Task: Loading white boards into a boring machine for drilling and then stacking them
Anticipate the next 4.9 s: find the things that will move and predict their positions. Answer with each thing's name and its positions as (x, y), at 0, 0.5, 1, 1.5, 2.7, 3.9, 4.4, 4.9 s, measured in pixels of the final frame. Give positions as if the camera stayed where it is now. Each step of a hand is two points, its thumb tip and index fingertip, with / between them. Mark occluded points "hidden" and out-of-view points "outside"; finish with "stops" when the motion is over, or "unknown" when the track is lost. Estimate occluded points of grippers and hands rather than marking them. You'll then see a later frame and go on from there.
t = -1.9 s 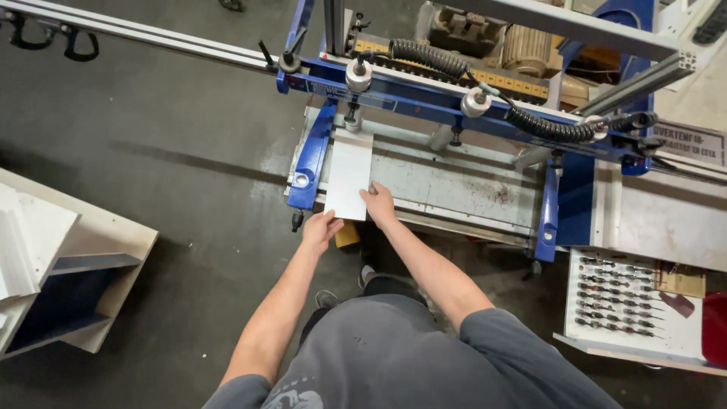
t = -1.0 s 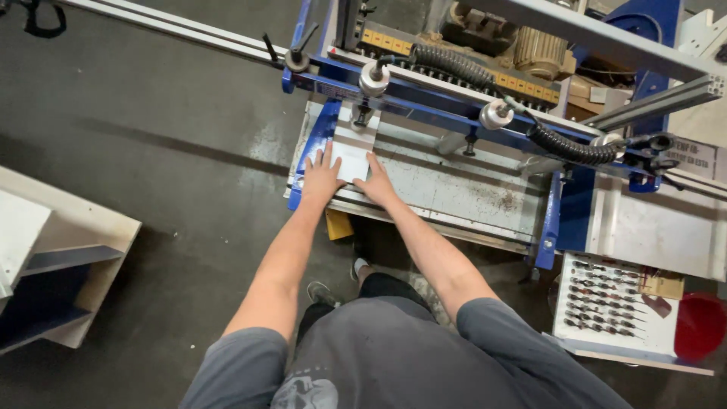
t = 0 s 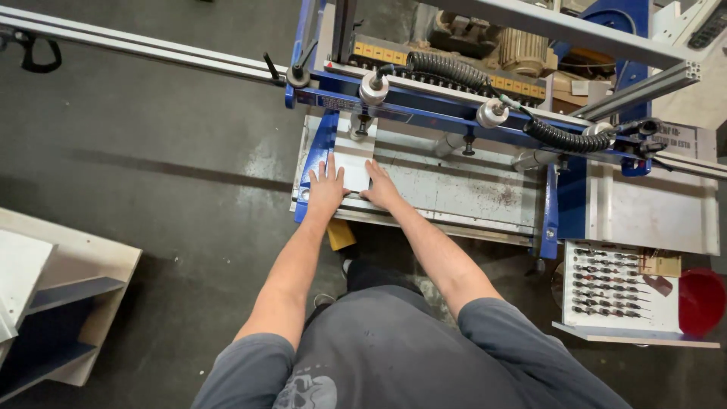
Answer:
small white board: (353, 155) (353, 155) (353, 155) (352, 154) (365, 159) (296, 320) outside outside
left hand: (348, 191)/(341, 168) (348, 191)/(340, 168) (348, 192)/(341, 168) (347, 191)/(340, 168) (359, 194)/(349, 171) (293, 328)/(299, 324) outside outside
right hand: (359, 195)/(367, 161) (358, 194)/(366, 160) (359, 195)/(367, 161) (358, 194)/(366, 160) (372, 196)/(379, 164) (323, 319)/(317, 302) outside outside

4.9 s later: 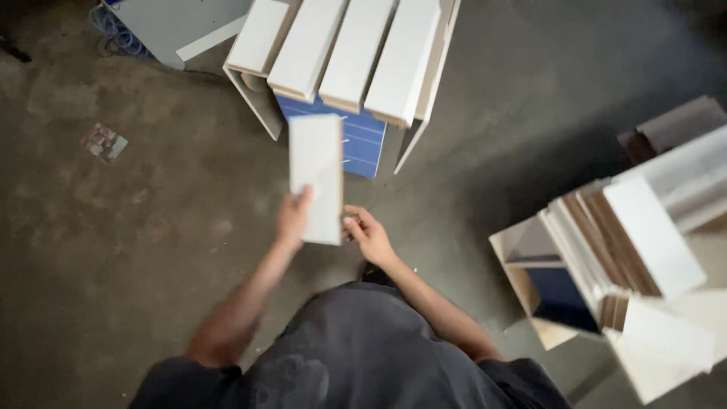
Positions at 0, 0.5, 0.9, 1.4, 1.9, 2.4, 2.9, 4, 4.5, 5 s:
small white board: (316, 178) (246, 24) (253, 19) hidden hidden hidden hidden hidden hidden hidden
small white board: (670, 335) (670, 335) (670, 335) (670, 335) (670, 335) (673, 338) outside outside outside outside
left hand: (309, 188)/(303, 196) (250, 35)/(227, 26) (253, 30)/(226, 27) (356, 17)/outside (549, 222)/(551, 222) (631, 284)/(625, 283) outside outside outside outside
right hand: (346, 221)/(343, 208) (373, 135)/(373, 136) (411, 123)/(405, 130) (536, 209)/(527, 211) (627, 326)/(612, 322) (640, 343)/(637, 344) outside outside outside outside

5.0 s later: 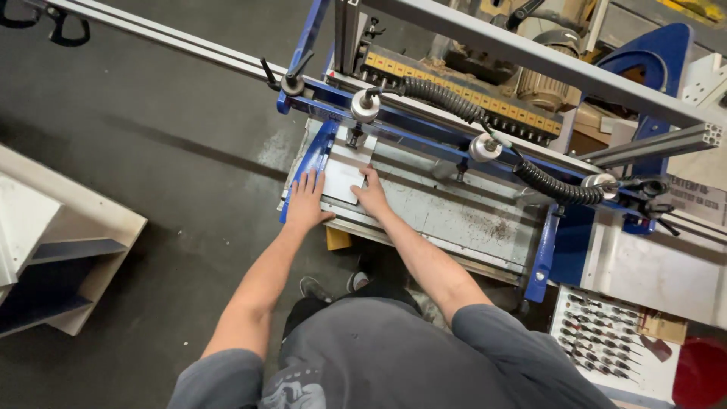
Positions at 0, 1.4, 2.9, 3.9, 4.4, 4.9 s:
small white board: (346, 166) (349, 162) (351, 161) (360, 164) (372, 157) (366, 225)
left hand: (334, 217)/(323, 173) (342, 196)/(331, 169) (343, 195)/(332, 169) (345, 197)/(335, 171) (363, 182)/(348, 168) (354, 232)/(345, 227)
right hand: (351, 187)/(361, 169) (348, 189)/(365, 163) (347, 188)/(366, 162) (356, 204)/(370, 170) (368, 183)/(387, 168) (371, 229)/(383, 227)

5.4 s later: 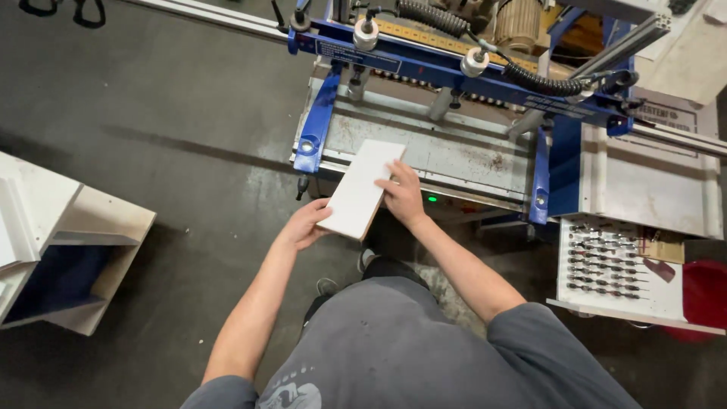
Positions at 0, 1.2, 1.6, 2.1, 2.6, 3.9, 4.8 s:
small white board: (362, 189) (353, 120) (351, 110) stops
left hand: (332, 210)/(337, 202) (345, 163)/(344, 171) (342, 144)/(336, 119) stops
right hand: (384, 184)/(377, 183) (358, 160)/(364, 141) (356, 145)/(361, 129) (361, 135)/(368, 117) stops

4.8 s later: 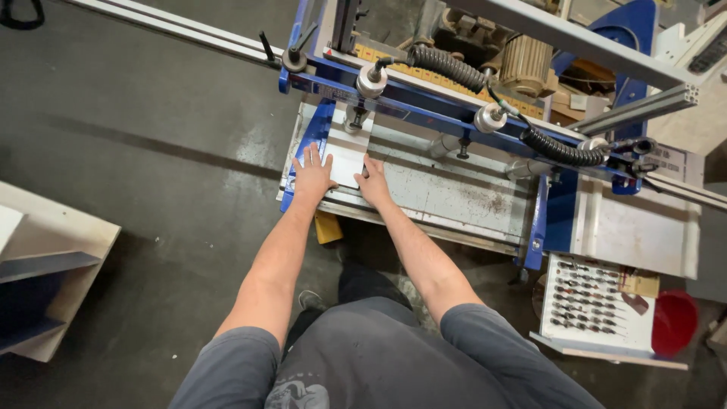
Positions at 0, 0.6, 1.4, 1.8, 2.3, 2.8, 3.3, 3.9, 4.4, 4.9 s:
small white board: (346, 150) (356, 153) (366, 195) (291, 299) outside outside outside outside hidden hidden
left hand: (336, 185)/(329, 156) (343, 188)/(334, 159) (355, 206)/(343, 205) (309, 316)/(289, 314) outside outside outside outside outside outside
right hand: (356, 174)/(365, 156) (357, 192)/(377, 152) (375, 221)/(383, 205) (314, 317)/(314, 296) outside outside outside outside outside outside

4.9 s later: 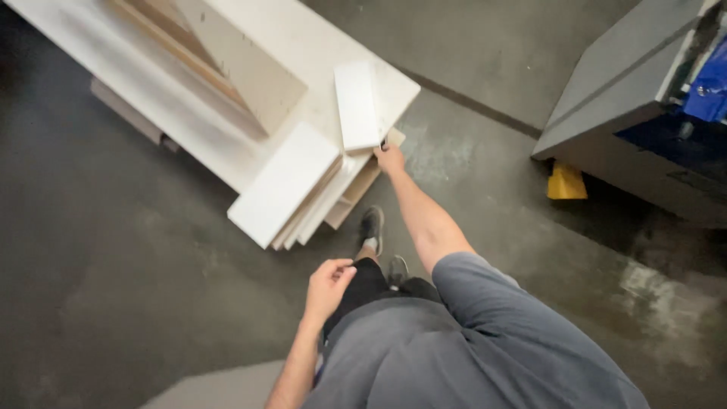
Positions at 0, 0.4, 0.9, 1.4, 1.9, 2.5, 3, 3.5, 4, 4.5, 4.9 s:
small white board: (357, 106) (356, 98) (461, 60) outside outside outside outside outside outside outside outside
left hand: (354, 269)/(351, 262) (355, 169)/(353, 165) (474, 74)/(444, 75) outside/(703, 162) outside/(717, 144) (720, 124)/(706, 133) outside outside outside stops
right hand: (372, 149)/(381, 149) (367, 130)/(380, 132) (468, 119)/(479, 117) outside outside outside outside outside outside outside outside

